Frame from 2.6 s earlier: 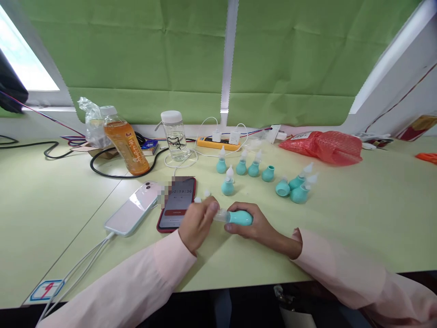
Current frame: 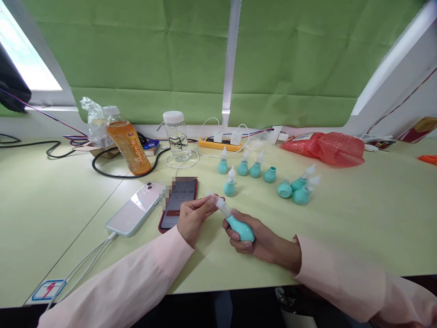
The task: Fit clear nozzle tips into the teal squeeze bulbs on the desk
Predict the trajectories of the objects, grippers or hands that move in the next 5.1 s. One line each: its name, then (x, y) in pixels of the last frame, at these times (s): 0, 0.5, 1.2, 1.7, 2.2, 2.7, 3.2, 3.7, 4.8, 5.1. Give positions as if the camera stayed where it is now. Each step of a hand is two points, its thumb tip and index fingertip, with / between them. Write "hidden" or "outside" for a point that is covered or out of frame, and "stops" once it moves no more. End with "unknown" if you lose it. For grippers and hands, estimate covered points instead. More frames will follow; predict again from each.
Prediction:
teal squeeze bulb with clear neck: (241, 229) (241, 231) (240, 230) (266, 178) (257, 182) (259, 181) stops
clear pointed nozzle tip: (219, 202) (221, 203) (220, 208) (262, 161) (260, 165) (264, 166) (269, 168) stops
teal squeeze bulb with nozzle: (229, 187) (229, 187) (229, 187) (229, 187) (229, 187) (229, 187) (229, 187) (229, 187) (220, 188) (223, 190)
left hand: (218, 198)/(221, 198) (220, 202)/(223, 200) (219, 210)/(226, 206) (229, 227)/(235, 216) (231, 233)/(229, 210) (232, 234)/(229, 213) (232, 235)/(229, 214) (232, 235)/(230, 214) (231, 225)/(233, 205) (243, 211)/(239, 193)
right hand: (231, 209)/(226, 229) (232, 210)/(226, 228) (229, 223)/(223, 227) (260, 175)/(257, 169) (256, 178)/(258, 167) (253, 181)/(244, 179) (261, 171)/(262, 160) (238, 188)/(230, 179) (241, 201)/(237, 197) (242, 207)/(239, 203)

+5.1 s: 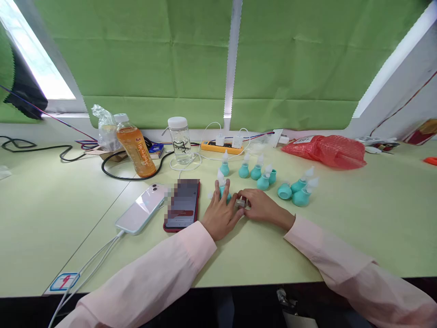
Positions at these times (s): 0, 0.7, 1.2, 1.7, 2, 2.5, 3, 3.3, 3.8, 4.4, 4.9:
clear plastic nozzle connector: (240, 202) (242, 203) (242, 203) (240, 208) (230, 215) (229, 214) (227, 216) (227, 217) (231, 219) (232, 214) (229, 214)
left hand: (244, 212)/(240, 195) (238, 214)/(240, 200) (238, 219)/(239, 207) (237, 220)/(239, 206) (228, 220)/(232, 211) (230, 219)/(230, 214) (229, 220)/(229, 217) (229, 220)/(228, 219) (229, 222)/(227, 221) (228, 218)/(227, 216) (229, 217)/(226, 217)
right hand: (243, 208)/(240, 205) (248, 204)/(241, 205) (246, 205)/(238, 205) (242, 214)/(234, 212) (243, 218)/(234, 212) (233, 211)/(233, 205) (233, 217)/(230, 219) (233, 217)/(229, 220) (235, 204)/(227, 202) (234, 205)/(230, 206) (233, 216)/(229, 216)

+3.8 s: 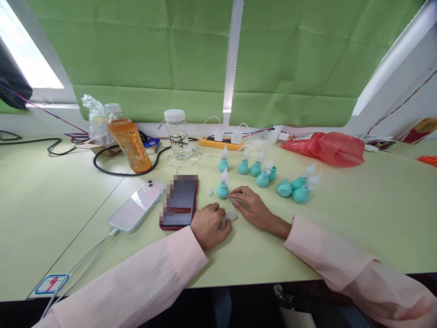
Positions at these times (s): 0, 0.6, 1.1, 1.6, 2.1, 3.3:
right hand: (235, 201)/(226, 199) (233, 202)/(229, 203) (233, 214)/(229, 214) (234, 215)/(228, 216) (234, 216)/(227, 216) (233, 220)/(226, 216)

